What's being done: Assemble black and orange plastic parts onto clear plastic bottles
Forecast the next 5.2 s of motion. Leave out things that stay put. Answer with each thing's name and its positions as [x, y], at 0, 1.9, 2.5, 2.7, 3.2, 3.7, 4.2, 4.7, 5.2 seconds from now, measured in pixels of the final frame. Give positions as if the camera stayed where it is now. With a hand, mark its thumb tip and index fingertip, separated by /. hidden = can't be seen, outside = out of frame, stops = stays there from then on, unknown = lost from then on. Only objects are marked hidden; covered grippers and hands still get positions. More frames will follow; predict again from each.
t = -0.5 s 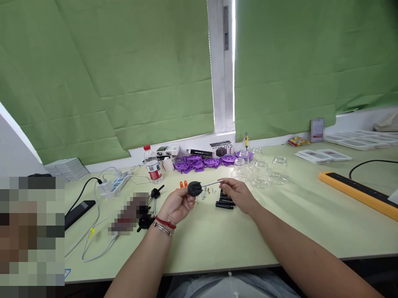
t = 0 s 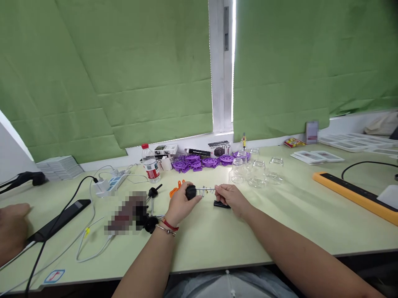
black plastic cap with metal rod: [191, 192] [190, 202] stops

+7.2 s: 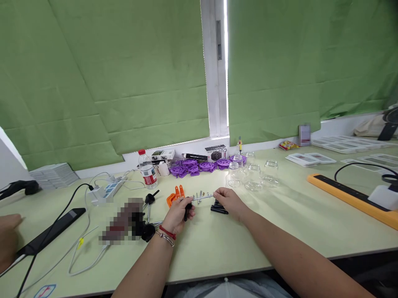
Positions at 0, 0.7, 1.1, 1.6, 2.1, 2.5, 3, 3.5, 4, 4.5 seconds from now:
black plastic cap with metal rod: [188, 209] [187, 208] [188, 208] [188, 208] [188, 208] [188, 208] [153, 189] [153, 205] stops
black plastic cap with metal rod: [150, 199] [150, 199] [150, 199] [150, 199] [150, 199] [150, 199] hidden hidden hidden [153, 190]

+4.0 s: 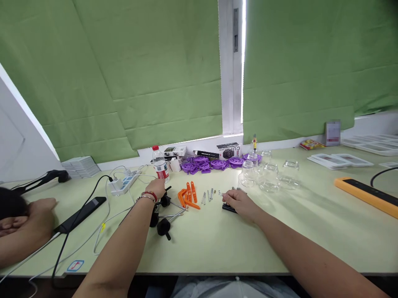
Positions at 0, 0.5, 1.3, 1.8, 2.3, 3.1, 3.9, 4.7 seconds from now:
black plastic cap with metal rod: hidden [166, 185] [186, 183] [188, 189] [194, 195] [199, 197] stops
left hand: [165, 192]/[165, 186] [166, 191]/[168, 185] [191, 180]/[186, 177] [187, 180]/[188, 182] [197, 188]/[197, 186] [200, 191]/[203, 190] [200, 189]/[202, 193] [200, 189]/[203, 193]
right hand: [223, 195]/[226, 204] [227, 190]/[228, 199] [218, 191]/[213, 191] [218, 188]/[215, 190] [225, 193]/[226, 191] [226, 192]/[226, 192] [226, 192]/[226, 195] [226, 191]/[228, 197]

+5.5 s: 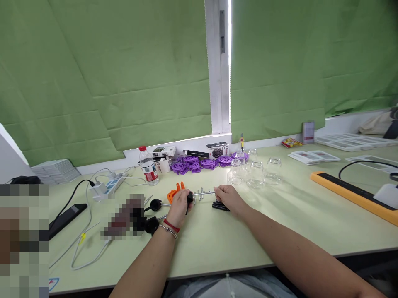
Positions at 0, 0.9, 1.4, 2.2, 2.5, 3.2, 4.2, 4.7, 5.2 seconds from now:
black plastic cap with metal rod: [190, 197] [189, 198] [189, 198] [189, 198] [189, 197] [190, 197] [181, 185] [168, 190] [158, 193]
left hand: [189, 190]/[192, 194] [189, 190]/[192, 194] [189, 190]/[191, 194] [189, 190]/[192, 195] [189, 189]/[191, 194] [190, 190]/[192, 194] [187, 183]/[187, 183] unknown
right hand: [215, 188]/[218, 198] [214, 189]/[217, 197] [215, 187]/[216, 193] [216, 191]/[217, 194] [215, 191]/[215, 191] [215, 188]/[218, 197] [217, 187]/[215, 186] [216, 189]/[214, 190] [216, 189]/[214, 192]

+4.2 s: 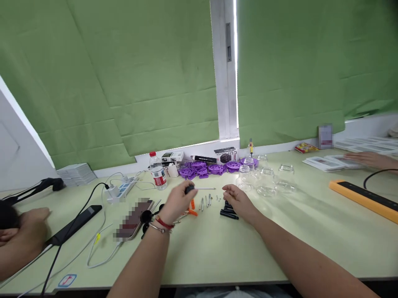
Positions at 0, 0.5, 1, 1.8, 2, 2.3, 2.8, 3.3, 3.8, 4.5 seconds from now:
black plastic cap with metal rod: [189, 190] [176, 194] [167, 197] stops
black plastic cap with metal rod: [146, 217] [146, 217] [146, 217] [146, 217] [152, 211] [157, 193] [193, 194] [202, 193] [204, 200] [197, 195]
right hand: [225, 193]/[223, 192] [223, 195]/[222, 196] [224, 195]/[222, 198] [223, 197]/[223, 200] [223, 197]/[223, 200] [222, 198]/[219, 197] [214, 197]/[213, 200] [226, 188]/[228, 190] [226, 190]/[228, 192] [226, 192]/[227, 192]

